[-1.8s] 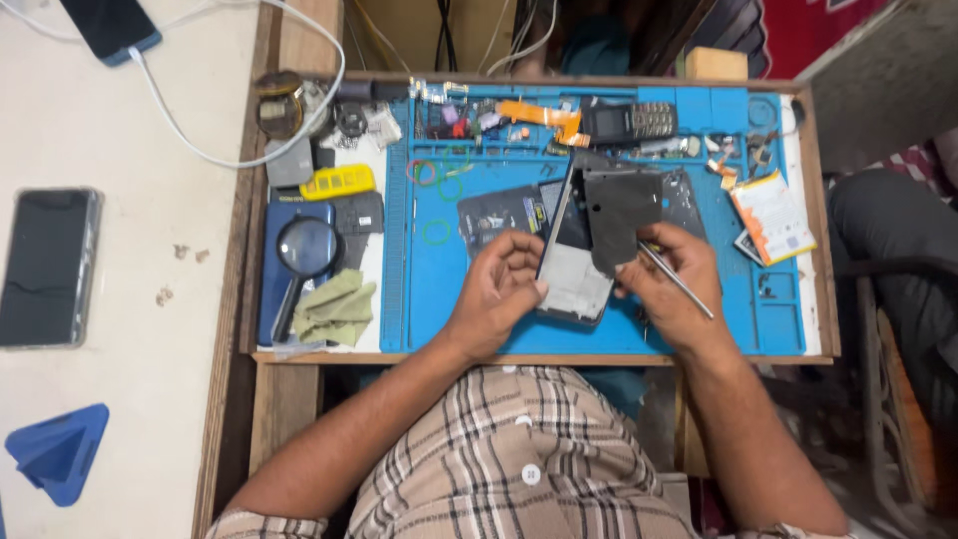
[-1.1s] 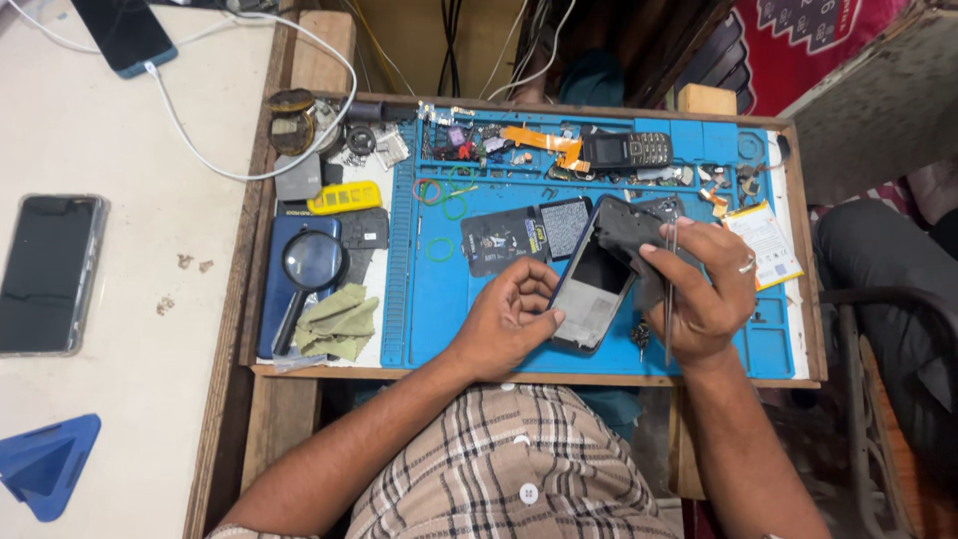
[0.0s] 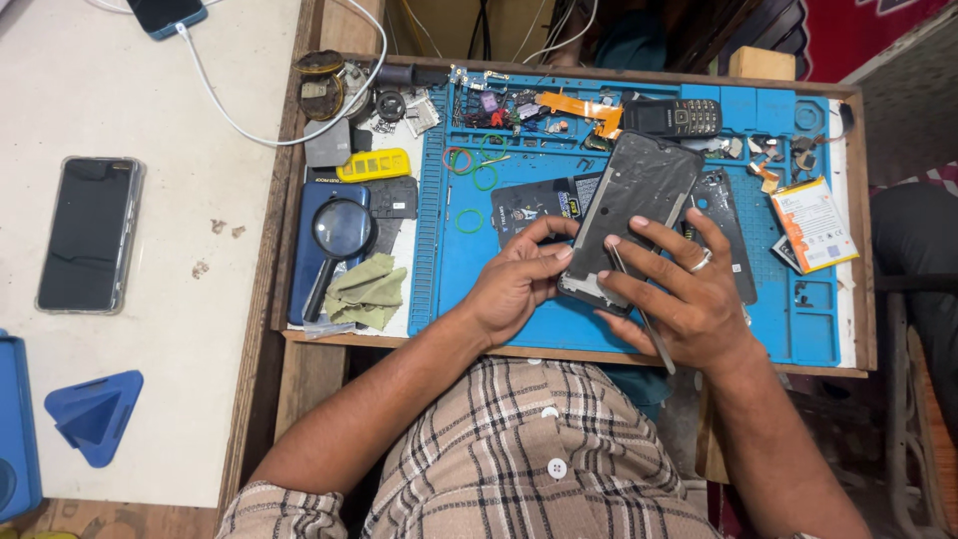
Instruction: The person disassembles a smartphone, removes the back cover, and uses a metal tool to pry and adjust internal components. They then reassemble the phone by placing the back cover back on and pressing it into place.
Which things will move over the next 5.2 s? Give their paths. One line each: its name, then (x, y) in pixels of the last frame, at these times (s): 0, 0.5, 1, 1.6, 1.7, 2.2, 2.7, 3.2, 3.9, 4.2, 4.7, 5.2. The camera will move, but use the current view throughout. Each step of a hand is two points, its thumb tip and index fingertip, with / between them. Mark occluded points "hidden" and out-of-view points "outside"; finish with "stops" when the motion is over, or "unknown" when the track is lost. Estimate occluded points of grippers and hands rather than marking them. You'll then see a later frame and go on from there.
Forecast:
smartphone body with loose black inner sheet: (629, 222) (608, 231) (537, 233) (552, 249) (555, 246) (531, 249) (516, 256) (492, 246) (548, 214) (521, 213) (558, 213) (561, 221)
dark blue phone back cover: (721, 225) (721, 225) (721, 225) (721, 225) (721, 225) (721, 225) (721, 225) (774, 211) (705, 239) (641, 239) (686, 227) (650, 226)
metal tweezers: (642, 310) (631, 354) (697, 315) (730, 292) (721, 297) (640, 290) stops
left hand: (565, 253)/(577, 233) (567, 246)/(576, 235) (530, 233)/(603, 242) (530, 246)/(626, 267) (530, 243)/(633, 263) (523, 248)/(566, 240) (499, 247)/(544, 231) (532, 270)/(517, 217) (588, 241)/(604, 214) (554, 253)/(597, 199) (576, 252)/(598, 218) (576, 294)/(567, 146)
right hand: (602, 311)/(608, 281) (599, 312)/(592, 308) (676, 273)/(666, 263) (681, 255)/(670, 242) (662, 256)/(660, 244) (646, 261)/(619, 209) (689, 289)/(758, 231) (682, 295)/(757, 228) (649, 294)/(641, 284) (570, 328)/(616, 279) (585, 312)/(634, 235) (565, 318)/(594, 235)

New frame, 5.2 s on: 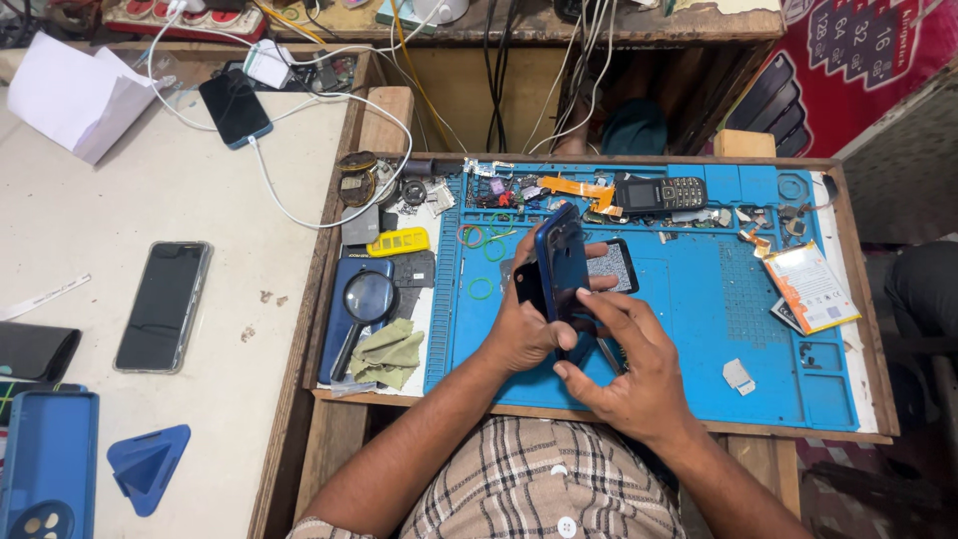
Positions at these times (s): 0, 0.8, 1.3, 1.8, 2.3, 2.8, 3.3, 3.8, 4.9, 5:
smartphone body with loose black inner sheet: (551, 281) (590, 274) (554, 280) (552, 292) (560, 289) (577, 280) (574, 281) (569, 276) (482, 261) (489, 264)
dark blue phone back cover: (570, 279) (597, 273) (571, 275) (554, 291) (558, 287) (572, 279) (568, 279) (564, 273) (481, 259) (487, 261)
left hand: (561, 344)/(556, 218) (592, 348)/(584, 232) (577, 276)/(568, 232) (543, 264)/(562, 230) (549, 261)/(565, 231) (553, 270)/(555, 252) (551, 267)/(558, 271) (543, 268)/(546, 272) (460, 247)/(478, 233) (464, 252)/(481, 241)
right hand: (561, 369)/(582, 293) (569, 362)/(599, 282) (559, 360)/(586, 289) (576, 344)/(588, 299) (597, 334)/(590, 312) (609, 327)/(605, 304) (606, 332)/(602, 307) (592, 331)/(590, 306) (683, 305)/(694, 272) (649, 309)/(659, 293)

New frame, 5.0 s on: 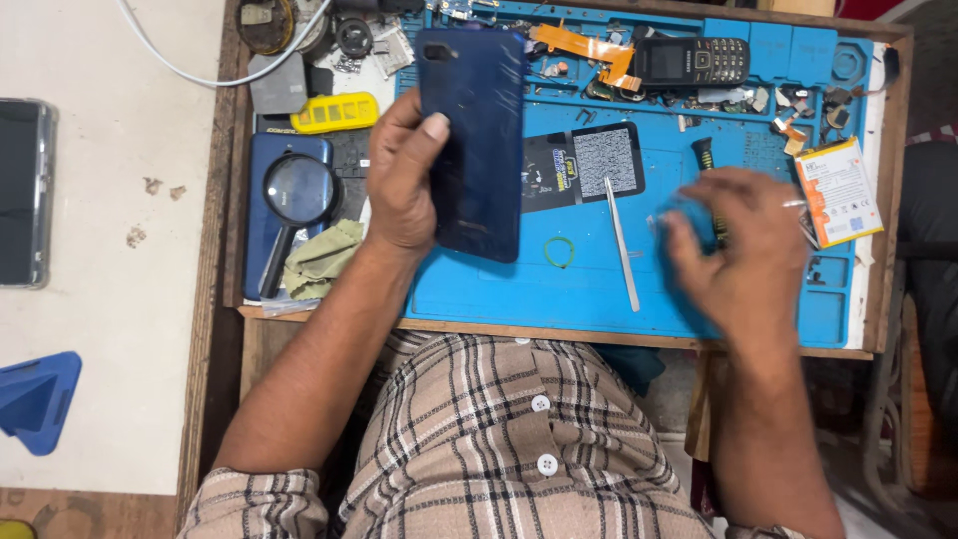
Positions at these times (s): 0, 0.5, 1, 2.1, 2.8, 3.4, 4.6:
smartphone body with loose black inner sheet: (473, 145) (529, 164) (433, 160) (540, 168) (565, 166) (425, 150) (363, 185)
dark blue phone back cover: (474, 145) (531, 164) hidden (542, 168) (567, 165) (417, 149) (338, 182)
green rubber band: (558, 252) (575, 258) hidden hidden hidden hidden (650, 260)
white and orange phone battery: (838, 193) (838, 193) (838, 193) (838, 193) (838, 193) (838, 193) (814, 192)
left hand: (438, 126)/(462, 108) (501, 133)/(517, 126) (435, 116)/(465, 140) (499, 139)/(521, 98) (549, 143)/(566, 113) (398, 109)/(443, 117) (330, 139)/(397, 114)
right hand: (670, 214)/(688, 195) (584, 281)/(591, 270) (550, 408)/(577, 401) (568, 260)/(594, 186) (595, 250)/(614, 186) (648, 261)/(652, 250) (792, 235)/(838, 203)

